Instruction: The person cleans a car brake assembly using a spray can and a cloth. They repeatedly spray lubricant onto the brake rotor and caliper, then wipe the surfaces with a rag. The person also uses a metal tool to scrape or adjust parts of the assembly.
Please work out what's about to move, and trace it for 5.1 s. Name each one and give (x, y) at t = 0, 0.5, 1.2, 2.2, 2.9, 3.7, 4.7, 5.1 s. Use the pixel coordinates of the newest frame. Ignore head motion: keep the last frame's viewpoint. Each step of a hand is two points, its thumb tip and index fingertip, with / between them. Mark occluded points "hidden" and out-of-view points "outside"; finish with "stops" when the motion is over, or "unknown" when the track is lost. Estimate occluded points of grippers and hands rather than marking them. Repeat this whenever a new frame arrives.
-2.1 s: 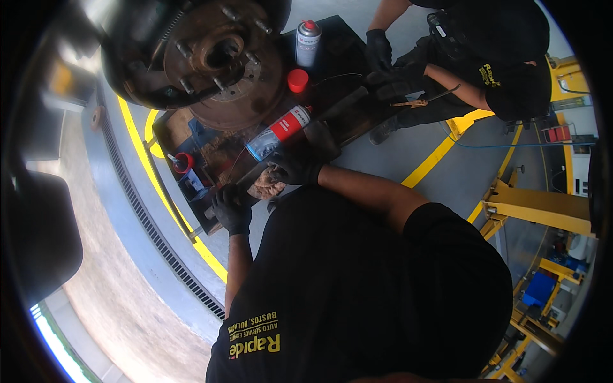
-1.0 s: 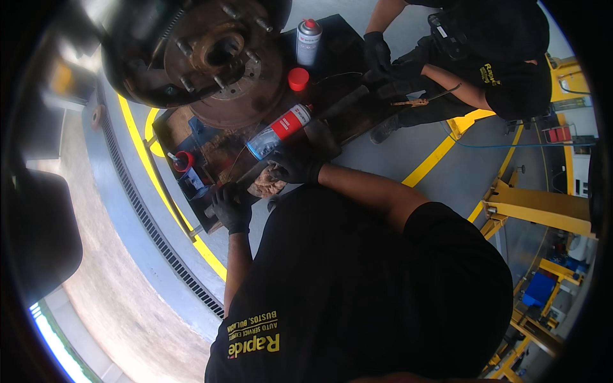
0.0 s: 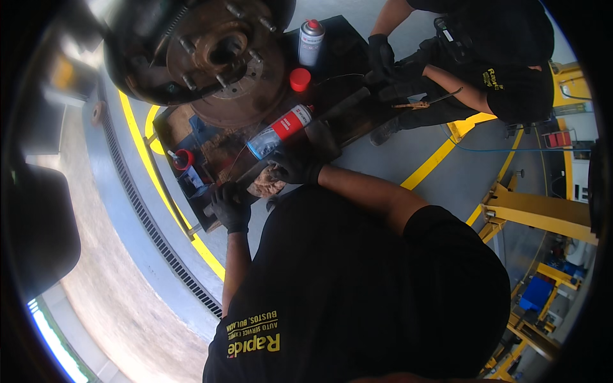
blue-handled screwdriver: hidden hidden hidden hidden (341, 87) (326, 111) (267, 135) (183, 150)
small dark grease brush: (175, 157) (175, 157) (175, 157) (175, 157) (176, 156) (178, 155) (171, 156) (177, 189)
left hand: (239, 188)/(234, 183) (240, 188)/(234, 183) (240, 188)/(234, 183) (242, 188)/(236, 183) (222, 190)/(214, 183) (172, 153)/(172, 149) (166, 157)/(168, 158) (176, 192)/(177, 192)
right hand: (273, 173)/(269, 160) (273, 173)/(269, 160) (274, 173)/(268, 158) (308, 98)/(302, 89) (331, 91)/(331, 74) (320, 116)/(325, 91) (262, 136)/(269, 106) (192, 141)/(189, 114)

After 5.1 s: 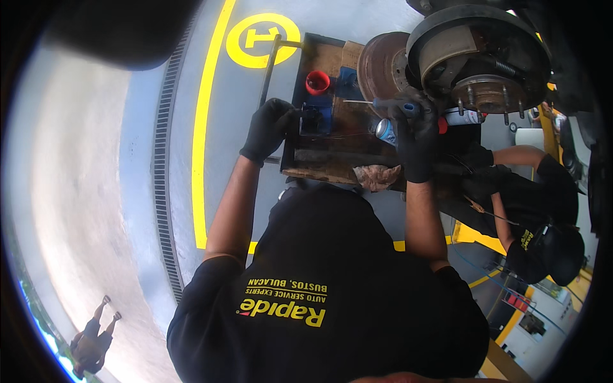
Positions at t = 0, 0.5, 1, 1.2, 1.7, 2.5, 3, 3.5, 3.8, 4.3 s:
blue-handled screwdriver: (379, 103) hidden (502, 13) (499, 10) (495, 10) (372, 1) (382, 140) (345, 103) (333, 130) (305, 136)
small dark grease brush: (301, 113) (310, 125) (311, 136) (310, 132) (309, 125) (314, 129) (314, 117) (339, 101) (356, 91) (348, 98)
left hand: (291, 113)/(291, 113) (300, 127)/(300, 126) (298, 137)/(299, 136) (298, 135)/(299, 134) (297, 127)/(297, 127) (304, 130)/(304, 129) (303, 119)/(304, 118) (333, 110)/(333, 100) (352, 124)/(343, 111) (352, 144)/(346, 128)

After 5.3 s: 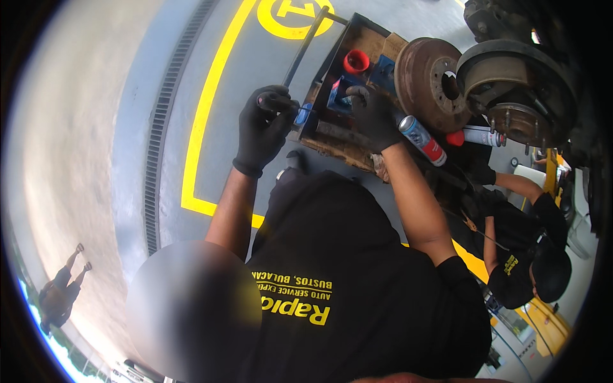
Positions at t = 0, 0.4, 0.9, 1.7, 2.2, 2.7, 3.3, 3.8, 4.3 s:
blue-handled screwdriver: (290, 105) (325, 67) (484, 40) (469, 39) (503, 36) (504, 36) (501, 36) (507, 39) (410, 89)
small dark grease brush: (349, 100) (390, 103) (416, 158) (449, 161) hidden hidden hidden hidden (495, 147)
left hand: (292, 110)/(290, 102) (320, 68)/(312, 48) (464, 36)/(474, 17) (488, 41)/(492, 33) (486, 6)/(484, 3) (488, 7)/outside outside (501, 12)/(497, 11) (395, 82)/(390, 74)
right hand: (357, 96)/(352, 91) (405, 112)/(401, 104) (424, 163)/(428, 155) (461, 171)/(463, 163) (566, 180)/(571, 161) (549, 95)/(554, 85) (536, 79)/(539, 72) (546, 87)/(551, 81) (503, 164)/(510, 151)

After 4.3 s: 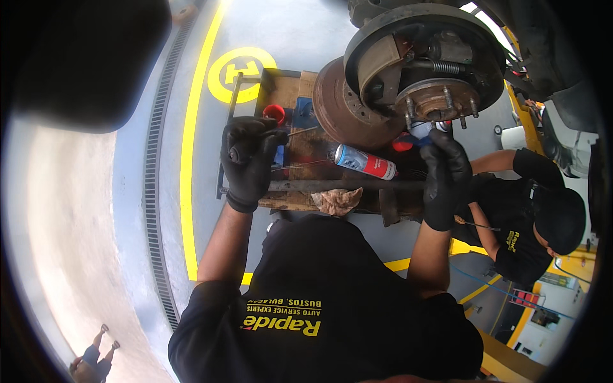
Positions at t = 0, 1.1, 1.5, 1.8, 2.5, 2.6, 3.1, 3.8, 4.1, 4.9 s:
blue-handled screwdriver: (284, 135) (201, 188) (226, 140) (302, 101) (318, 87) stops
small dark grease brush: (418, 141) (271, 154) (317, 159) (331, 180) (333, 183) (334, 183) (349, 128) (362, 106) (360, 101) (365, 103)
left hand: (270, 136)/(257, 134) (203, 182)/(204, 179) (205, 144)/(209, 141) (289, 123)/(294, 107) (309, 104)/(317, 91) (308, 105)/(314, 90) (292, 98)/(302, 88) (297, 105)/(303, 88) stops
right hand: (433, 154)/(438, 135) (272, 160)/(271, 154) (325, 165)/(323, 159) (336, 191)/(332, 181) (340, 194)/(337, 184) (339, 194)/(337, 184) (350, 142)/(350, 132) (365, 118)/(364, 104) (360, 113)/(359, 100) (370, 105)/(367, 94)

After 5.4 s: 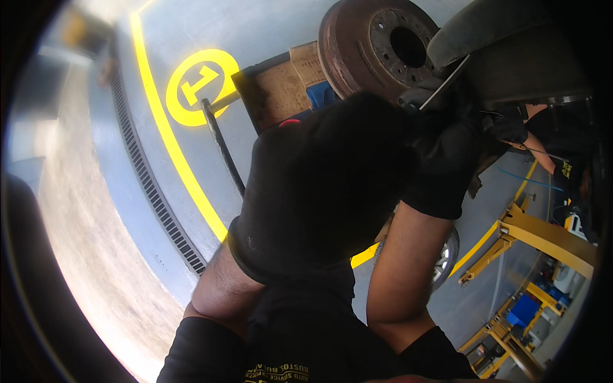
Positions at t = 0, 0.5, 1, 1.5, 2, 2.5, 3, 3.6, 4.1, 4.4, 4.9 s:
blue-handled screwdriver: (423, 107) (405, 94) (406, 117) (221, 244) (261, 231) (399, 123) (398, 95) (385, 92) (338, 67) (324, 55) (283, 26)
small dark grease brush: (433, 119) (414, 149) (397, 173) (331, 193) (345, 197) (392, 203) (399, 211) (422, 197) (438, 92) (436, 80) hidden
left hand: (400, 162)/(405, 127) (372, 153)/(374, 110) (377, 180)/(388, 154) (228, 260)/(226, 257) (264, 249)/(258, 231) (377, 159)/(401, 143) (394, 121)/(398, 104) (395, 103)/(376, 95) (351, 81)/(337, 84) (334, 81)/(321, 84) (297, 96)/(287, 93)
right hand: (461, 80)/(448, 63) (448, 88)/(442, 77) (412, 186)/(411, 170) (336, 208)/(336, 201) (358, 197)/(357, 190) (400, 209)/(395, 200) (413, 215)/(410, 206) (432, 208)/(426, 198) (435, 112)/(430, 106) (431, 93)/(428, 91) (447, 73)/(453, 71)

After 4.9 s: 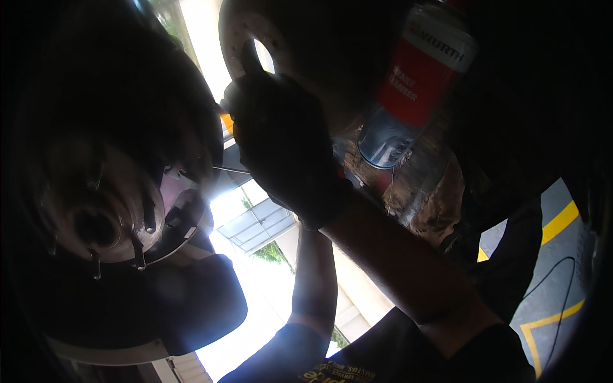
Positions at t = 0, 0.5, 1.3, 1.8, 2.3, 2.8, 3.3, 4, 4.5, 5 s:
blue-handled screwdriver: (238, 171) (231, 175) (267, 166) (323, 211) (382, 261) (362, 250) (233, 276) (54, 273) (56, 257) (61, 218)
small dark grease brush: hidden hidden (243, 92) (331, 155) (341, 226) (343, 221) (347, 239) hidden hidden hidden
left hand: (295, 164)/(297, 160) (305, 163)/(305, 158) (287, 163)/(291, 161) (333, 221)/(337, 221) (387, 261)/(391, 264) (367, 254)/(370, 252) (245, 284)/(232, 277) (64, 295)/(61, 289) (44, 253)/(46, 262) (41, 226)/(43, 223)
right hand: (238, 115)/(234, 100) (210, 115)/(213, 104) (266, 106)/(265, 81) (352, 176)/(349, 158) (350, 229)/(344, 225) (351, 228)/(351, 223) (353, 247)/(358, 235) unknown

